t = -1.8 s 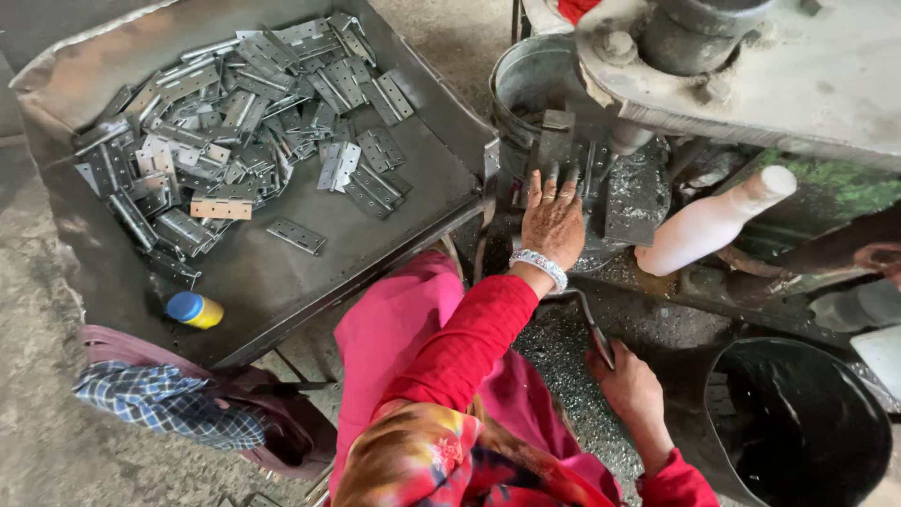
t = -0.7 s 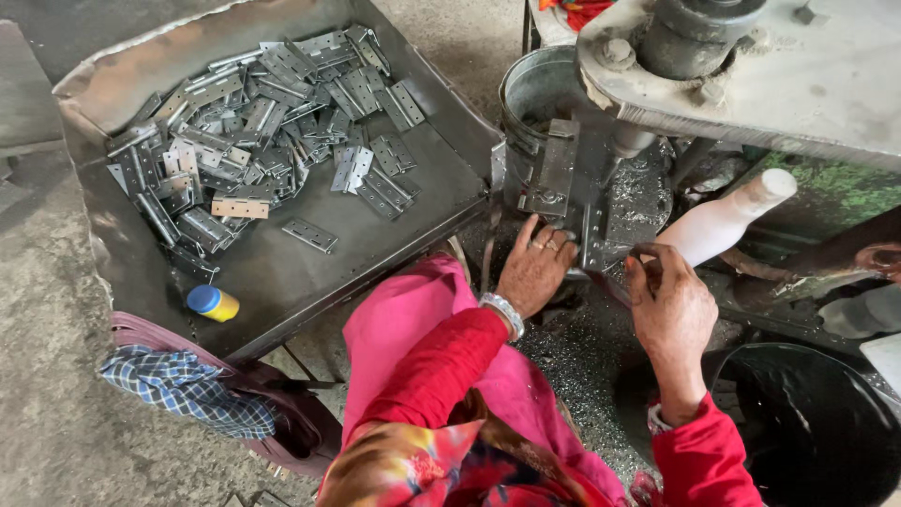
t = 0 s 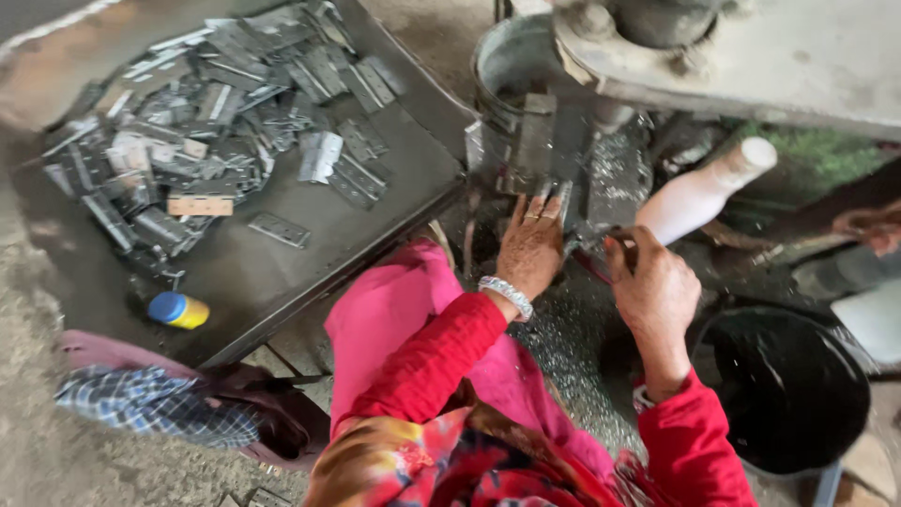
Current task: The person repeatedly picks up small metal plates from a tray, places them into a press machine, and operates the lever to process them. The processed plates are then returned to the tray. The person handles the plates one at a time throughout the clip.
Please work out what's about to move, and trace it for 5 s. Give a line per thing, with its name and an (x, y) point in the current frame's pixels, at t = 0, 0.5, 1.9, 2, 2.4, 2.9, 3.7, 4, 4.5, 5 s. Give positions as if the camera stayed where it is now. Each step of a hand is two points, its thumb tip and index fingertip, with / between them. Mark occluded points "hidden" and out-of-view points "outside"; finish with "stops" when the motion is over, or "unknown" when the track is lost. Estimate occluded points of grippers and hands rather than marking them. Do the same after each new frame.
bent metal press lever: (597, 270) (582, 283) (581, 292) (580, 311) (577, 295) (594, 261) stops
steel hinge plate: (560, 201) (563, 168) (568, 145) (567, 146) (576, 146) stops
steel hinge plate: (320, 156) (320, 156) (320, 156) (320, 156) (320, 156) (323, 154) (375, 167) (367, 167) stops
steel hinge plate: (358, 180) (358, 180) (358, 180) (358, 180) (358, 180) (379, 192) (426, 189) stops
left hand: (560, 243)/(554, 212) (565, 198)/(557, 179) (587, 199)/(553, 169) (590, 193)/(555, 162) (522, 189)/(509, 188) (362, 170)/(317, 159) (371, 183)/(347, 165) (355, 183)/(334, 164) (351, 185)/(325, 165) (359, 185)/(327, 167)
right hand: (607, 244)/(621, 242) (596, 300)/(622, 290) (583, 317)/(606, 308) (576, 336)/(600, 332) (586, 324)/(605, 311) (617, 228)/(636, 224) stops

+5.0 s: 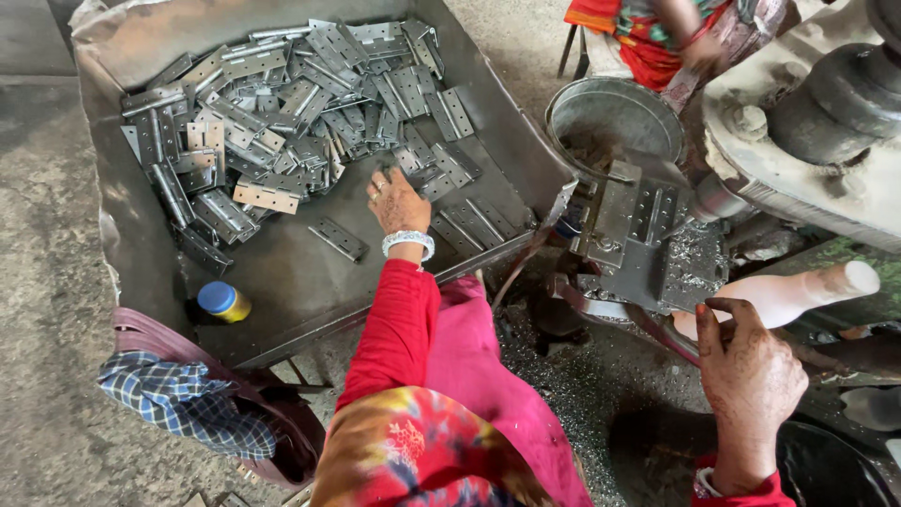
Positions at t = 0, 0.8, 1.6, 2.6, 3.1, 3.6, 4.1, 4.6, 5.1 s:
bent metal press lever: (659, 334) (660, 340) (660, 337) (663, 339) (673, 347) (668, 340) (627, 378) (615, 373) (617, 374)
steel hinge plate: (434, 184) (430, 191) (423, 192) (423, 194) (665, 289) (673, 241) (672, 222) (664, 205) (667, 206)
left hand: (419, 199)/(393, 174) (420, 199)/(405, 189) (421, 201)/(404, 192) (417, 201)/(411, 186) (637, 301)/(659, 281) (644, 276)/(640, 259) (647, 271)/(636, 244) (644, 263)/(632, 237) (646, 255)/(637, 232)
right hand: (699, 308)/(717, 307) (696, 312)/(713, 309) (697, 308)/(715, 308) (692, 317)/(707, 319) (698, 332)/(716, 338) (681, 347)/(708, 349) (628, 404)/(646, 402) (612, 399)/(634, 408) (615, 405)/(636, 400)

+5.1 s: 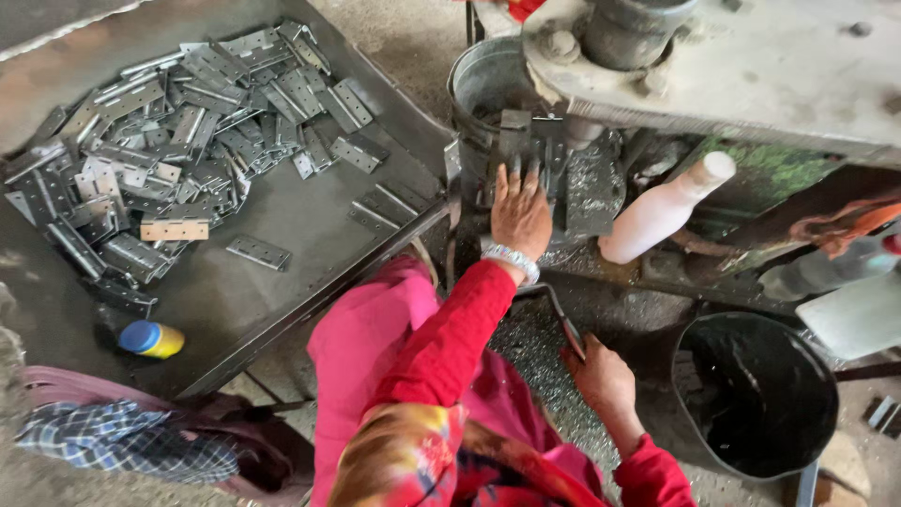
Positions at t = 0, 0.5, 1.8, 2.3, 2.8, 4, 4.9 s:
bent metal press lever: (562, 318) (566, 317) (600, 291) (586, 290) (575, 276) (569, 301) (561, 305)
steel hinge plate: hidden hidden (567, 170) (555, 205) (553, 188) (548, 177) (542, 163)
left hand: (553, 201)/(542, 181) (549, 186)/(542, 174) (578, 206)/(577, 189) (552, 255)/(551, 228) (558, 225)/(545, 196) (548, 216)/(541, 197) (548, 202)/(535, 181)
right hand: (564, 347)/(585, 338) (568, 339)/(588, 331) (605, 276)/(621, 267) (601, 279)/(615, 271) (590, 276)/(608, 270) (570, 328)/(594, 323) (562, 328)/(585, 320)

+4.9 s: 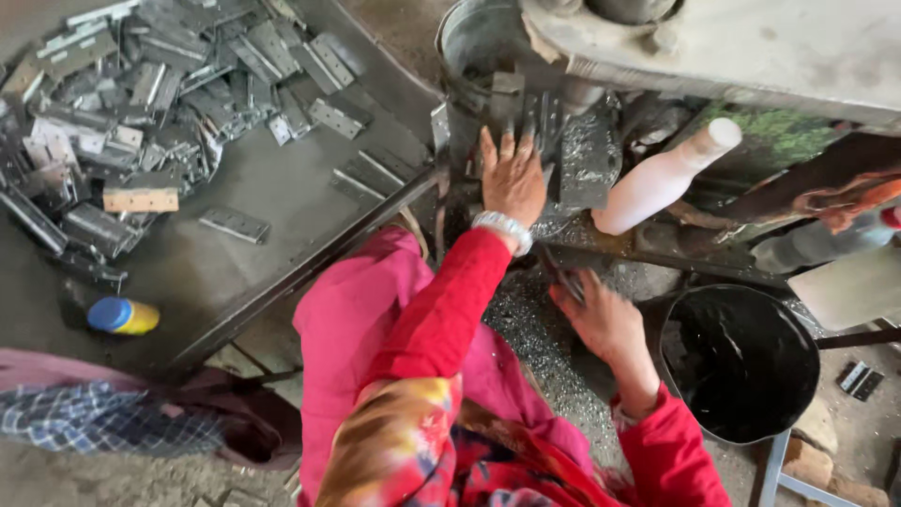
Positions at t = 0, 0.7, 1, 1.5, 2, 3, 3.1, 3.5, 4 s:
bent metal press lever: (559, 275) (574, 265) (566, 251) (568, 252) (567, 255) (565, 246) (570, 247) stops
steel hinge plate: (542, 124) (553, 120) (553, 120) (553, 120) (553, 120) (553, 120) (553, 120) (553, 120) (560, 111)
steel hinge plate: (383, 168) (392, 163) (395, 161) (390, 154) (385, 134) (495, 186) (539, 182) (544, 172) (553, 173)
steel hinge plate: hidden hidden hidden hidden (391, 130) (469, 154) (511, 155) hidden hidden
left hand: (548, 166)/(535, 144) (397, 158)/(382, 152) (405, 149)/(376, 136) (400, 137)/(372, 126) (403, 143)/(379, 124) (469, 177)/(477, 154) (511, 176)/(519, 153) (539, 219)/(541, 198) (544, 208)/(542, 179)
right hand: (559, 299)/(582, 290) (588, 250)/(601, 231) (592, 232)/(608, 222) (596, 235)/(613, 230) (594, 240)/(610, 233) (587, 236)/(607, 234) (589, 233)/(612, 233) (595, 239)/(616, 231) (591, 242)/(611, 234)

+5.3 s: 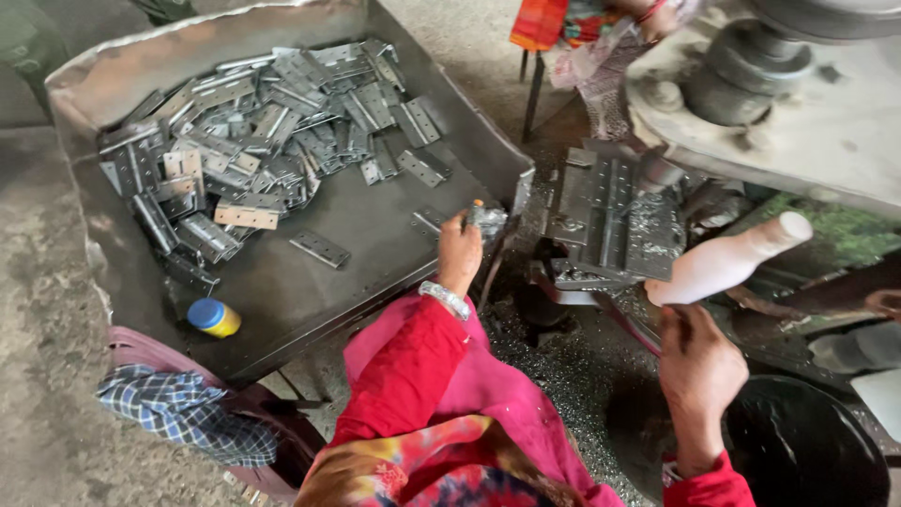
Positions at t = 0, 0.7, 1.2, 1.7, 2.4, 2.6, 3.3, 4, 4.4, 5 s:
bent metal press lever: (631, 327) (628, 323) (639, 301) stops
left hand: (475, 209)/(481, 216) (474, 203)/(481, 202) (468, 202)/(474, 196) (470, 198)/(477, 204) stops
right hand: (669, 310)/(677, 306) (675, 321)/(681, 334) (703, 285)/(694, 285) (705, 290)/(695, 286) (707, 290)/(698, 288) (709, 288)/(700, 288) (707, 291)/(699, 290) (710, 293)/(701, 295) (711, 295)/(701, 294) (715, 298)/(709, 290)

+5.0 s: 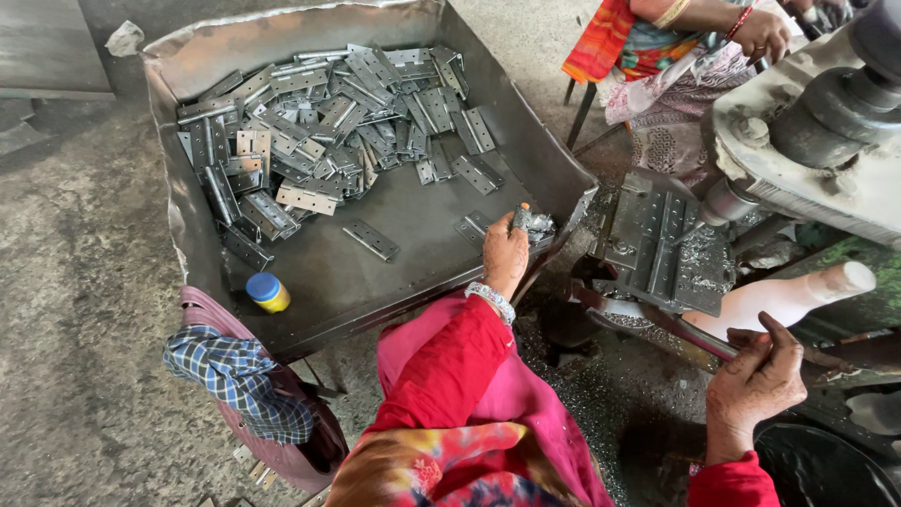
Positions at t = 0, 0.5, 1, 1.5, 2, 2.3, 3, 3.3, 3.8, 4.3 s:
steel hinge plate: (535, 224) (536, 224) (533, 223) (526, 219) (526, 221) (527, 221) (529, 218) (519, 200) hidden hidden
left hand: (519, 225)/(526, 213) (520, 222)/(526, 214) (519, 220)/(527, 214) (515, 214)/(519, 210) (517, 209)/(522, 213) (517, 207)/(523, 214) (517, 205)/(523, 218) (516, 203)/(509, 189) (417, 125)/(387, 112) (447, 184)/(435, 170)
right hand: (769, 333)/(761, 325) (771, 337)/(761, 327) (775, 336)/(761, 326) (771, 338)/(760, 330) (772, 337)/(754, 331) (771, 339)/(753, 332) (767, 337)/(750, 330) (766, 338)/(752, 327) (756, 367)/(754, 357) (761, 353)/(751, 345)

